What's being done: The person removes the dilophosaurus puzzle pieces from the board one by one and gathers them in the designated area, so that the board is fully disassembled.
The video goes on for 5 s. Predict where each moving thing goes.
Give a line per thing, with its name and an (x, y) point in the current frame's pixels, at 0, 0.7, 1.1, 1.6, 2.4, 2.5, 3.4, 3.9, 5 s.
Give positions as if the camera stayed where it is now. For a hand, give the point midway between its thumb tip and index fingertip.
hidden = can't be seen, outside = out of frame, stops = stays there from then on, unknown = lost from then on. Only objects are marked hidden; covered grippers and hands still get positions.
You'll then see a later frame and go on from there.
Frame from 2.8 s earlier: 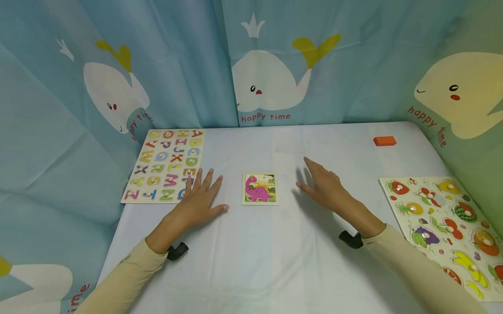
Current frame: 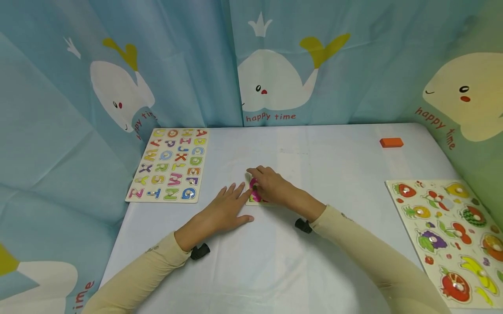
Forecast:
pink dinosaur head puzzle piece: (254, 181) (254, 181) (254, 181) (253, 180) (252, 180) (252, 180) (271, 173) (302, 171) (305, 177)
right hand: (262, 179) (262, 180) (260, 181) (261, 180) (260, 182) (260, 181) (283, 171) (313, 168) (314, 172)

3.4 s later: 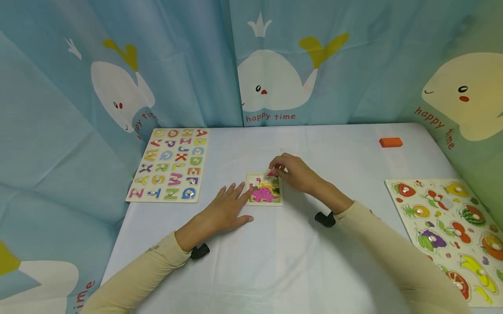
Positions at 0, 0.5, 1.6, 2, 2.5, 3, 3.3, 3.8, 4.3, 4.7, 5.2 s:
pink dinosaur head puzzle piece: (271, 173) (302, 170) (305, 176) stops
right hand: (282, 171) (313, 168) (314, 172) (303, 165) (275, 177) stops

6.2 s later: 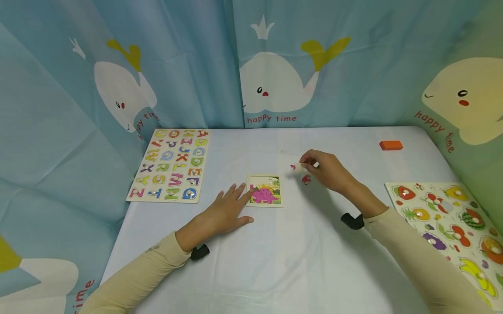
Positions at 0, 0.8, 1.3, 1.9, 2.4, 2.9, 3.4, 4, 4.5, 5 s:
white puzzle piece with pink tip: (297, 167) (327, 178) stops
right hand: (311, 166) (341, 177) (332, 170) (289, 178) (284, 182) (282, 182) (282, 182) (282, 183) (281, 183) (293, 175)

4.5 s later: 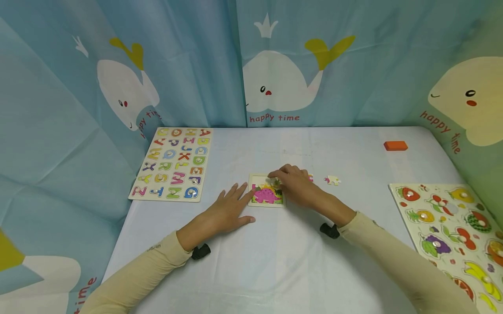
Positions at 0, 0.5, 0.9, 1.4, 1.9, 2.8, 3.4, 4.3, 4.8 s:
green and white corner puzzle piece: (273, 181) (283, 178) (326, 168) (353, 180) stops
right hand: (283, 182) (295, 175) (336, 164) (366, 176) (365, 176) (280, 180) (270, 191) stops

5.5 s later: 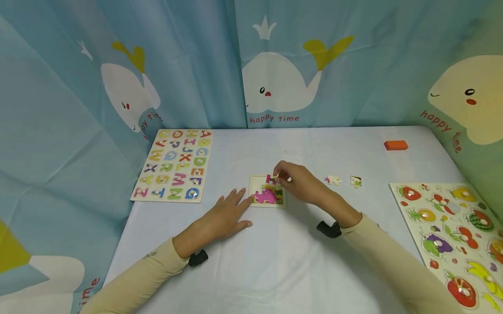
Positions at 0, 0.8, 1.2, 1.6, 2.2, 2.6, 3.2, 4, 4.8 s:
pink and green edge puzzle piece: (272, 179) (310, 192) stops
pink and yellow center puzzle piece: (267, 190) (267, 190) (267, 190) (267, 190) (267, 190) (267, 190) (267, 189) (268, 187) (293, 179)
right hand: (285, 179) (324, 191) (322, 192) (318, 188) (287, 182) (280, 187) (279, 188) (278, 186) (305, 177)

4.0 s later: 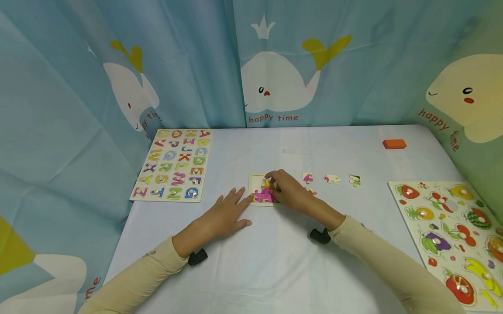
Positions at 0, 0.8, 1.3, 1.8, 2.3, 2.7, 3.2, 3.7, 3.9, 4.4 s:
pink and yellow center puzzle piece: (267, 186) (292, 178) (335, 192) (333, 196) stops
right hand: (277, 185) (304, 176) (346, 187) (343, 192) (335, 187) (306, 185) (287, 191) stops

